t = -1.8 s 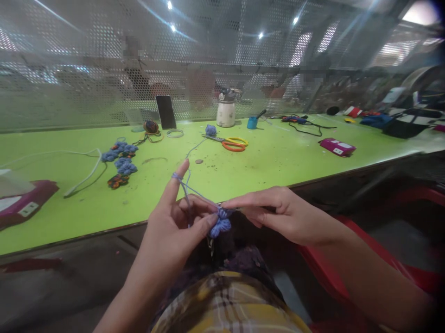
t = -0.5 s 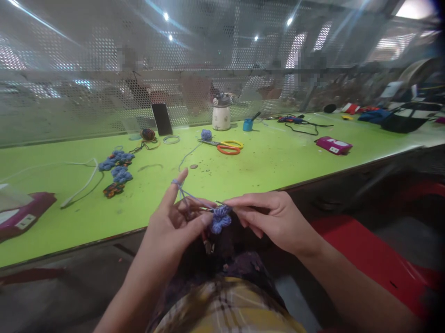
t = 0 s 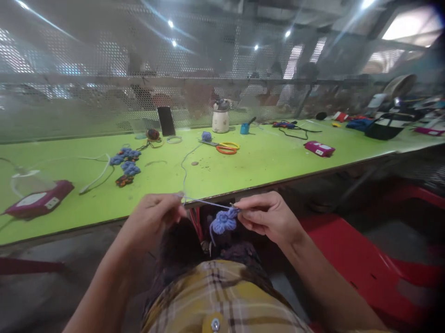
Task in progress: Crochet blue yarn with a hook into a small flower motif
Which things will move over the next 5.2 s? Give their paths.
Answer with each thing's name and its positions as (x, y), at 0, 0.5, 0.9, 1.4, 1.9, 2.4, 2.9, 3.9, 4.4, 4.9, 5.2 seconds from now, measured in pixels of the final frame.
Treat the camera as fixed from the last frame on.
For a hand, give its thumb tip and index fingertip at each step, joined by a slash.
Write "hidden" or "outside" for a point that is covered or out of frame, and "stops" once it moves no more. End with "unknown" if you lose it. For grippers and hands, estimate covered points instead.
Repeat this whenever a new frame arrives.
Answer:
blue crochet flower with working yarn: (225, 221) (217, 226) (207, 230) (183, 210) (186, 213) (187, 215) (182, 214) (178, 226) (183, 227) (182, 215) (178, 217)
green-handled crochet hook: (238, 209) (233, 216) (223, 218) (196, 203) (201, 204) (206, 211) (195, 202) (203, 210) (196, 212) (194, 209) (192, 207)
left hand: (183, 195)/(180, 214) (198, 218)/(177, 163) (186, 209)/(179, 219) (179, 210)/(170, 179) (183, 213)/(173, 180) (185, 215)/(186, 178) (178, 210)/(177, 179) (178, 215)/(180, 190) (181, 216)/(182, 189) (180, 212)/(181, 192) (177, 207)/(174, 186)
right hand: (241, 215)/(235, 206) (238, 220)/(228, 211) (225, 223)/(215, 215) (193, 206)/(185, 199) (195, 210)/(187, 200) (192, 211)/(187, 204) (190, 204)/(182, 188) (206, 211)/(183, 216) (214, 208)/(189, 215) (210, 205)/(185, 208) (209, 204)/(184, 207)

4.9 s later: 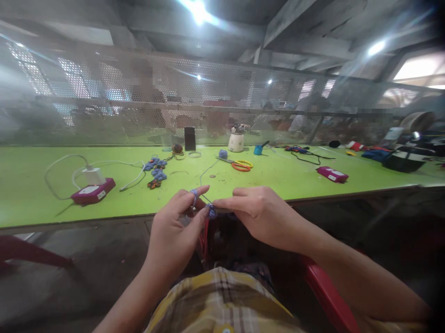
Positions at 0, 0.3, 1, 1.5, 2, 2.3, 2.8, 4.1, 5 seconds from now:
blue crochet flower with working yarn: (211, 211) (210, 211) (213, 214) (215, 217) stops
green-handled crochet hook: (220, 208) (219, 206) (223, 203) (223, 204) (221, 205) (222, 205) (229, 204) (231, 202) (228, 207)
left hand: (211, 208)/(211, 193) (210, 203)/(208, 187) (212, 206)/(206, 187) (215, 210)/(205, 187) (216, 212)/(204, 185) (219, 217)/(205, 185) (217, 215)/(204, 186) (220, 217)/(208, 188) (219, 218)/(207, 190)
right hand: (233, 206)/(212, 206) (232, 205)/(212, 206) (239, 208)/(218, 202) (236, 210)/(217, 202) (235, 209)/(214, 203) (235, 207)/(215, 202) (229, 205)/(212, 203) (228, 208)/(212, 206) (222, 208)/(207, 204)

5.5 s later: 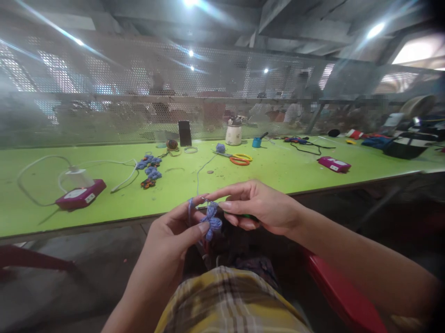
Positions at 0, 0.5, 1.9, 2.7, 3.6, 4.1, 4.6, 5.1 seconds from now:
left hand: (217, 222)/(208, 201) (214, 221)/(204, 195) (208, 217)/(199, 192) (211, 216)/(204, 193) (208, 215)/(201, 192) (209, 215)/(203, 193) (212, 215)/(206, 194) (210, 212)/(204, 193)
right hand: (219, 208)/(202, 201) (218, 206)/(206, 203) (216, 206)/(219, 209) (206, 219)/(214, 215) (209, 222)/(215, 215) (211, 220)/(214, 215) stops

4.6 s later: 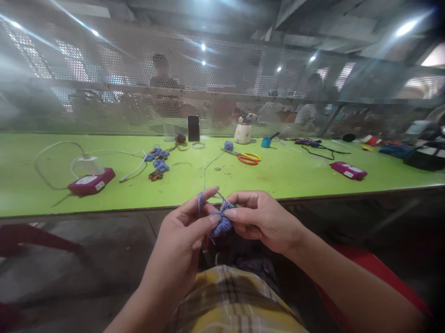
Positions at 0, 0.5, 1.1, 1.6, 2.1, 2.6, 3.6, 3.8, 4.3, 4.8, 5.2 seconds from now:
blue crochet flower with working yarn: (222, 220) (222, 218) (221, 218) (222, 216) (223, 214) (224, 216) (224, 219) (224, 218) (220, 203) (225, 205) (224, 208)
green-handled crochet hook: (234, 206) (233, 205) (232, 205) (240, 210) (241, 208) (240, 204) (233, 212) (234, 211) (240, 204) stops
left hand: (224, 213)/(217, 190) (221, 209)/(215, 189) (223, 209)/(215, 188) (222, 210)/(215, 189) (224, 211)/(216, 188) (225, 208)/(220, 189) (225, 211)/(225, 192) (220, 211)/(227, 196) (217, 208)/(227, 189) (229, 199)/(227, 180) (227, 199)/(226, 191)
right hand: (223, 214)/(226, 213) (223, 216)/(227, 213) (224, 211)/(223, 209) (235, 195)/(218, 194) (235, 199)/(219, 193) (237, 210)/(222, 201) (250, 214)/(226, 214) (251, 213)/(226, 214) (235, 210)/(217, 204) (242, 210)/(223, 200) (252, 211)/(227, 204)

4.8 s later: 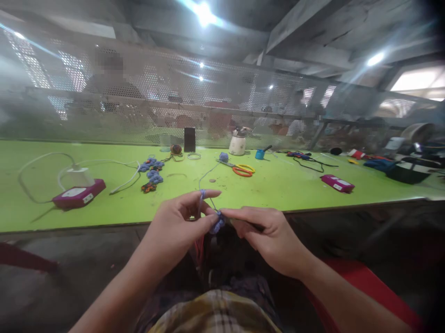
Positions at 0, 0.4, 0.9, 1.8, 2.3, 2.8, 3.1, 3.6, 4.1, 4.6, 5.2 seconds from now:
blue crochet flower with working yarn: (218, 222) (217, 225) (223, 227) (221, 232) (219, 234) (220, 243) (219, 243) (224, 234) (224, 230) (222, 227) (227, 235)
green-handled crochet hook: (238, 219) (235, 221) (241, 217) (236, 224) (231, 219) (246, 227) (249, 226) (238, 225) (239, 220) (235, 221) (239, 221)
left hand: (222, 215)/(220, 196) (220, 216)/(219, 208) (224, 222)/(225, 206) (224, 224)/(232, 200) (222, 222)/(216, 202) (224, 232)/(219, 211) (223, 232)/(217, 215) (224, 224)/(218, 198) (224, 228)/(205, 181) (221, 222)/(206, 190) (228, 231)/(219, 189)
right hand: (235, 227)/(216, 217) (245, 228)/(220, 221) (237, 225)/(223, 210) (232, 230)/(216, 218) (228, 226)/(222, 211) (246, 232)/(233, 222) (251, 232)/(237, 228) (242, 231)/(234, 227) (236, 227)/(221, 207) (236, 226)/(223, 209) (232, 229)/(221, 221)

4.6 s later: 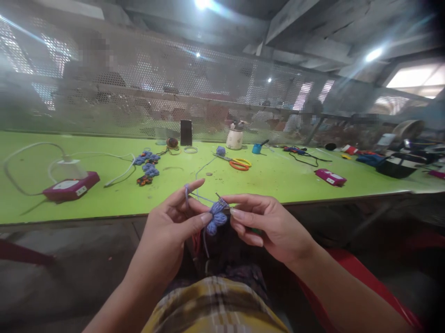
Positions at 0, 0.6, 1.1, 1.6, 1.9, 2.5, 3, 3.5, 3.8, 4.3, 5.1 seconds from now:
blue crochet flower with working yarn: (218, 216) (223, 224) (219, 214) (219, 216) (220, 217) (218, 227) (220, 228) (222, 228) (220, 231) (222, 236) (224, 229)
green-handled crochet hook: (231, 210) (235, 211) (229, 205) (232, 205) (234, 206) (238, 221) (238, 216) (240, 213) (236, 218) (232, 225) (239, 215)
left hand: (217, 211)/(203, 181) (224, 221)/(215, 180) (220, 212)/(212, 181) (217, 209)/(214, 188) (218, 210)/(215, 190) (221, 216)/(224, 200) (221, 218)/(223, 198) (223, 219)/(222, 200) (220, 222)/(221, 205) (223, 224)/(225, 208) (222, 223)/(219, 192)
right hand: (231, 215)/(219, 199) (227, 218)/(217, 211) (225, 208)/(216, 191) (232, 211)/(220, 194) (234, 212)/(222, 197) (246, 225)/(226, 221) (247, 223)/(226, 217) (242, 220)/(225, 212) (246, 223)/(226, 219) (252, 225)/(225, 226) (238, 221)/(222, 211)

